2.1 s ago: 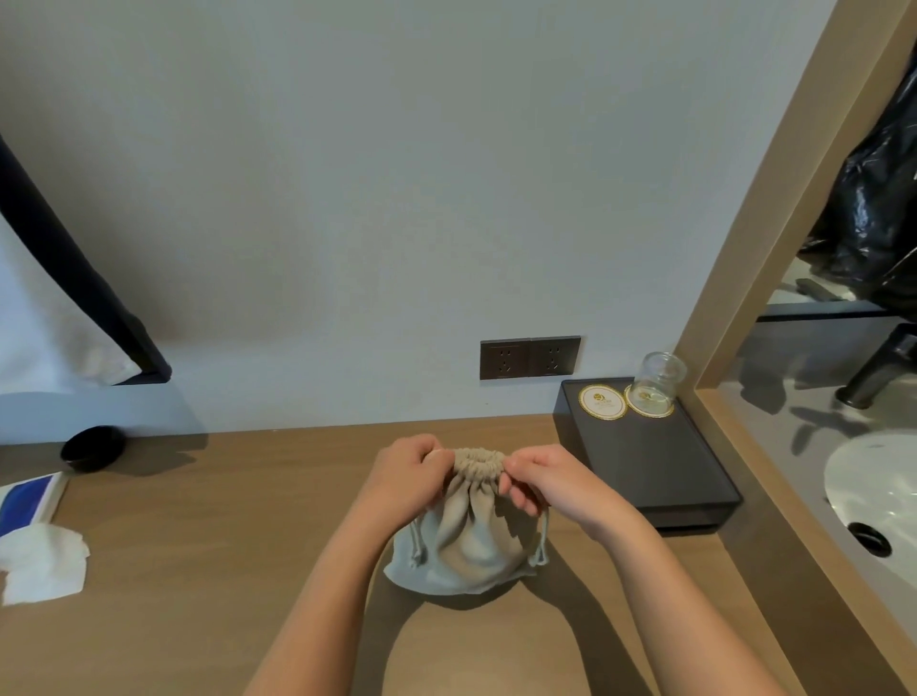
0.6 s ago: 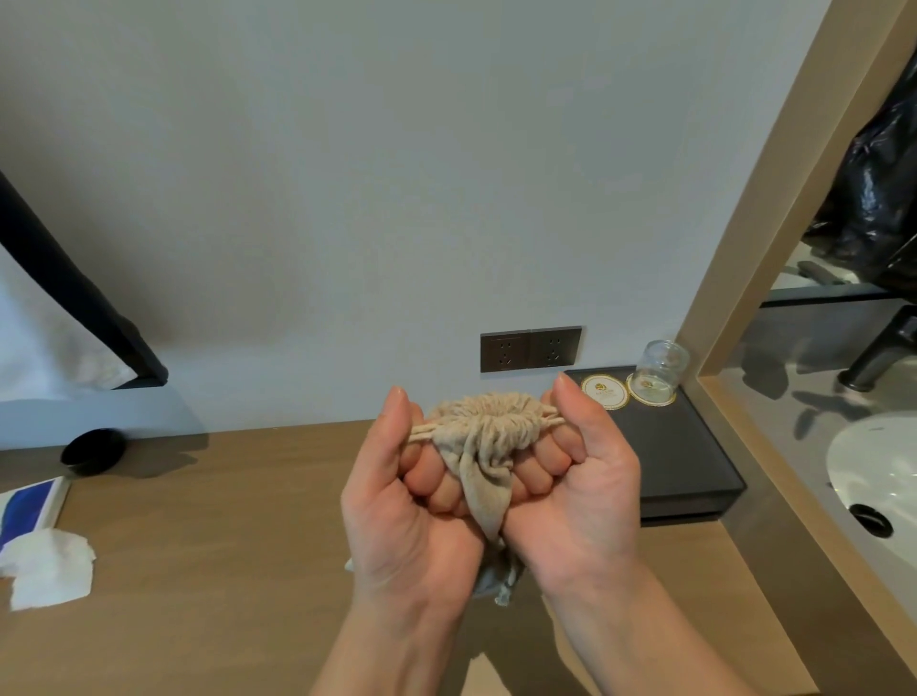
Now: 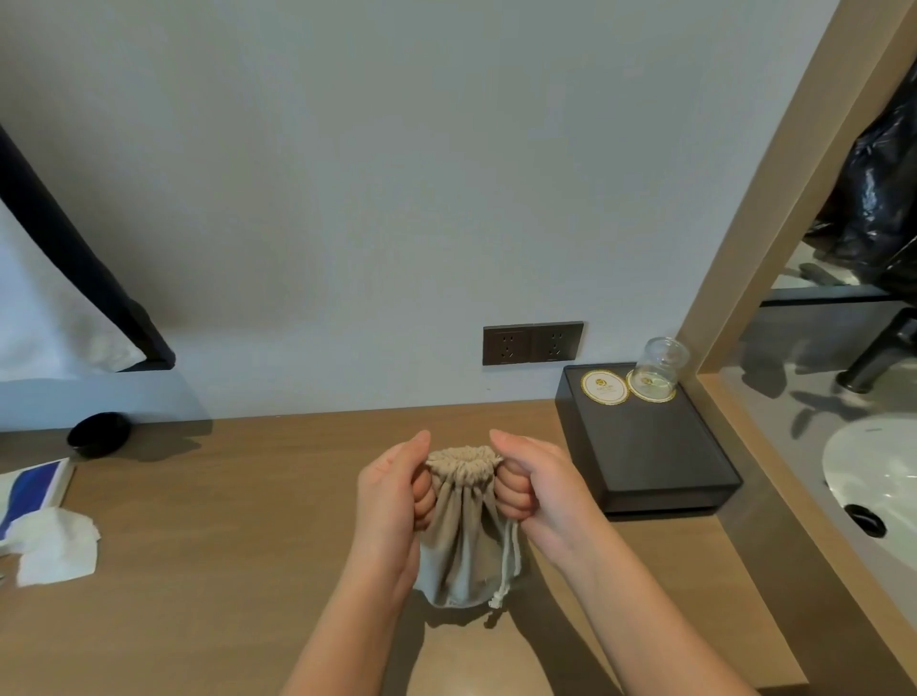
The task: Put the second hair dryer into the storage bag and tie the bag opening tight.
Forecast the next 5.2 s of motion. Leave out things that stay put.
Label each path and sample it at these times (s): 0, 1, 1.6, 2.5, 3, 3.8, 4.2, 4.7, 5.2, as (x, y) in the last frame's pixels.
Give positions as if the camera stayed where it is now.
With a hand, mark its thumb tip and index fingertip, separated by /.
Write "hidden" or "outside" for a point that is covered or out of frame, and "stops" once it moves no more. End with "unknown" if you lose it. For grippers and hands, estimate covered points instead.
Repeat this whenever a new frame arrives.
left hand: (430, 436)/(406, 477) (451, 416)/(409, 450) (497, 366)/(474, 385) (472, 440)/(476, 439) (458, 435)/(463, 436) (456, 434)/(462, 434) (491, 460)/(491, 458) (479, 456)/(480, 461) (475, 445)/(494, 450)
right hand: (486, 437)/(534, 471) (512, 407)/(514, 448) (463, 449)/(445, 464) (472, 430)/(462, 464) (492, 425)/(477, 447) (482, 434)/(471, 452) (486, 450)/(479, 454) (493, 447)/(482, 444) (493, 449)/(497, 448)

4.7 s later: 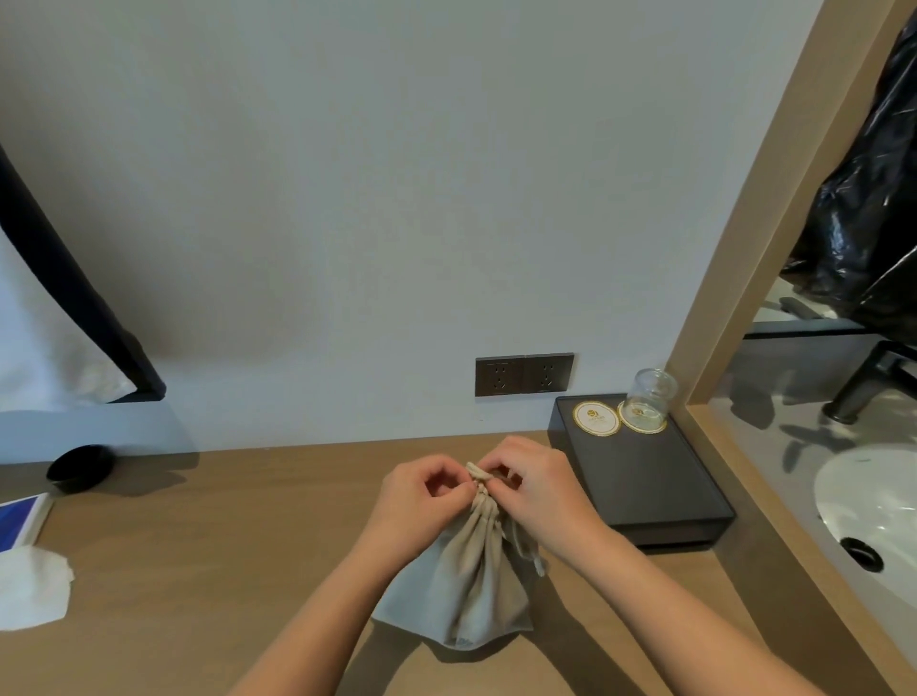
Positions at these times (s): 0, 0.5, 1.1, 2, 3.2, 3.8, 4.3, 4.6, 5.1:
beige drawstring hair dryer bag: (461, 581) (457, 577) (456, 591) (454, 588) (456, 590) (454, 595) (449, 602) stops
left hand: (470, 488)/(472, 493) (466, 477)/(486, 483) (466, 479)/(470, 496) (456, 490)/(465, 498) (445, 486)/(450, 492) (449, 485)/(454, 493) (450, 488)/(452, 496) (452, 487)/(454, 496) (455, 483)/(462, 502)
right hand: (484, 480)/(473, 476) (485, 481)/(489, 481) (487, 491)/(491, 485) (506, 495)/(503, 496) (532, 479)/(515, 491) (522, 459)/(510, 483) (529, 443)/(535, 518) (518, 471)/(503, 473) (531, 468)/(520, 490)

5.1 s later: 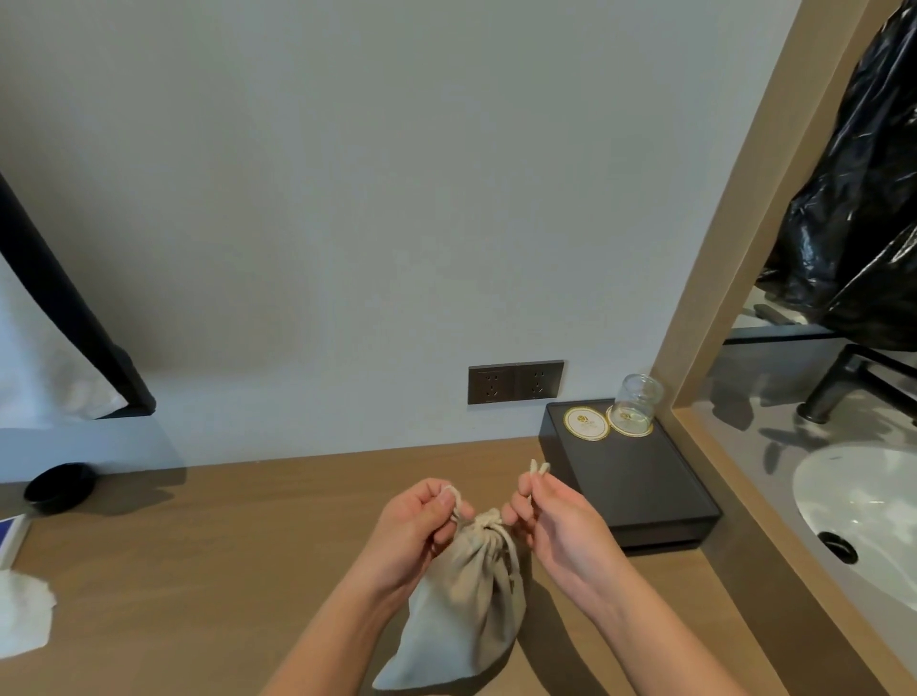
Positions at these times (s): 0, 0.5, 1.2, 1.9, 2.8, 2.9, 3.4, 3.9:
beige drawstring hair dryer bag: (461, 610) (465, 613) (464, 607) (464, 597) (472, 610) (477, 616) (488, 609) (487, 606)
left hand: (459, 490)/(465, 508) (466, 497)/(463, 500) (479, 472)/(480, 471) (466, 501)/(444, 537) (497, 510)/(492, 520) (500, 508)/(494, 520) (498, 497)/(515, 502) (502, 505)/(516, 504)
right hand: (531, 473)/(522, 494) (494, 497)/(496, 533) (470, 508)/(502, 530) (485, 495)/(492, 512) (505, 508)/(497, 494) (506, 507)/(495, 491) (528, 502)/(521, 504) (511, 512)/(513, 502)

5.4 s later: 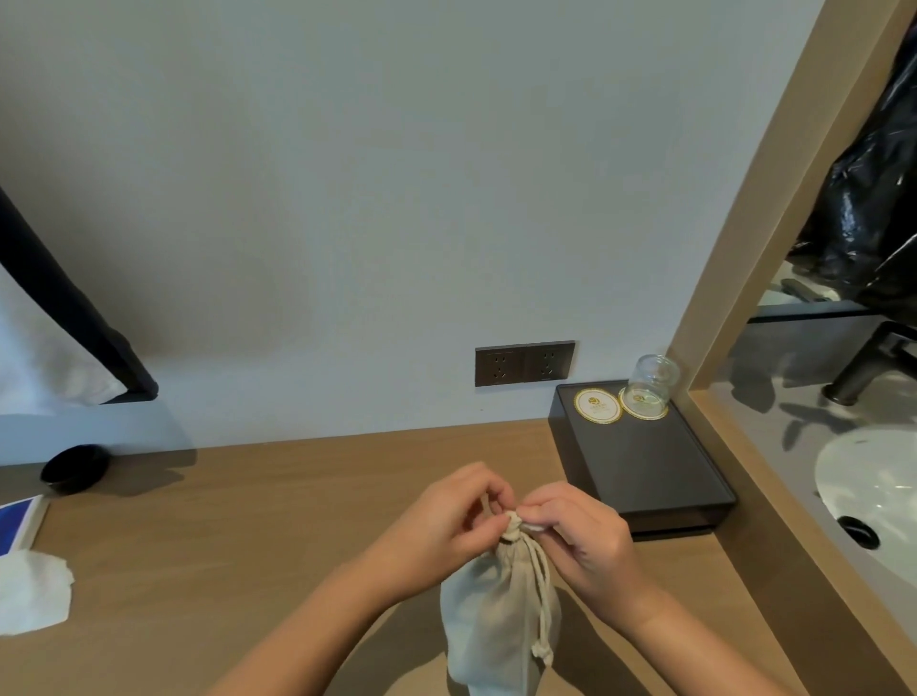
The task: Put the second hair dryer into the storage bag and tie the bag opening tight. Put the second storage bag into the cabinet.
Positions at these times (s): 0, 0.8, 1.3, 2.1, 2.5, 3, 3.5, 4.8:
beige drawstring hair dryer bag: (499, 617) (491, 604) (487, 605) (485, 618) (485, 611) (482, 611) (483, 621) (523, 531)
left hand: (512, 516)/(513, 513) (487, 485)/(483, 489) (455, 465)/(467, 480) (435, 495)/(456, 490) (441, 479)/(464, 474) (453, 453)/(462, 460) (445, 518)/(463, 506) (466, 523)/(518, 530)
right hand: (524, 515)/(520, 510) (518, 503)/(523, 512) (509, 524)/(538, 529) (508, 544)/(529, 561) (509, 528)/(531, 544) (496, 534)/(525, 528) (493, 536)/(506, 498) (560, 516)/(535, 518)

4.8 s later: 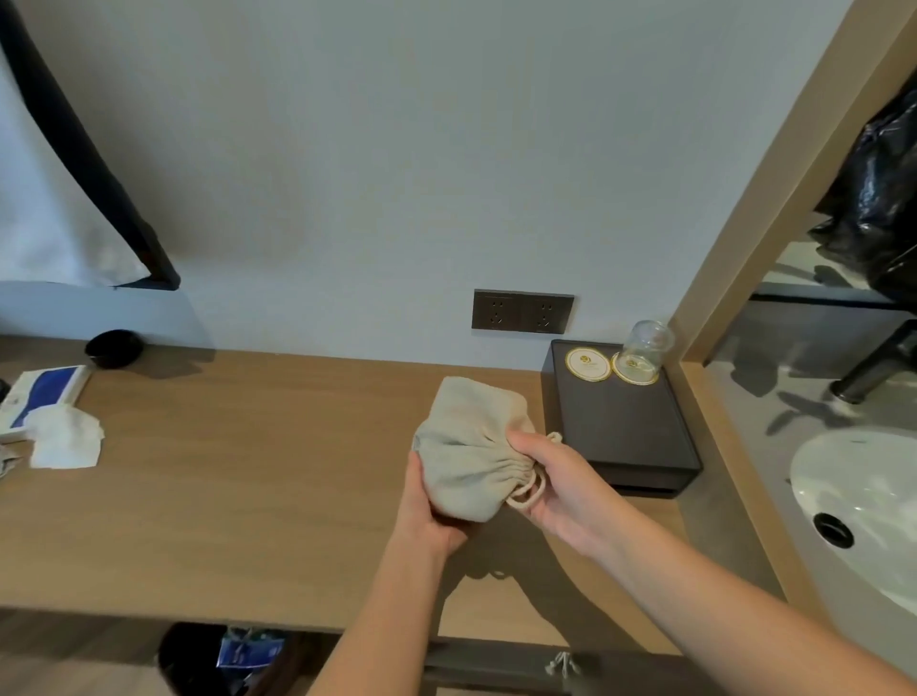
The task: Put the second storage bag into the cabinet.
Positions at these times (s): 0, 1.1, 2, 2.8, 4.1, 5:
beige drawstring hair dryer bag: (473, 448) outside outside (485, 657) (491, 626) (496, 572)
beige drawstring cloth bag: hidden hidden (555, 608) (555, 608) (556, 593) (556, 565)
left hand: (426, 436)/(475, 452) (359, 651)/(349, 571) outside (475, 639)/(459, 627) outside/(502, 655) (515, 623)/(498, 587)
right hand: (501, 433)/(482, 434) (367, 667)/(423, 596) outside (496, 628)/(512, 614) (533, 656)/(540, 621) (529, 626)/(536, 592)

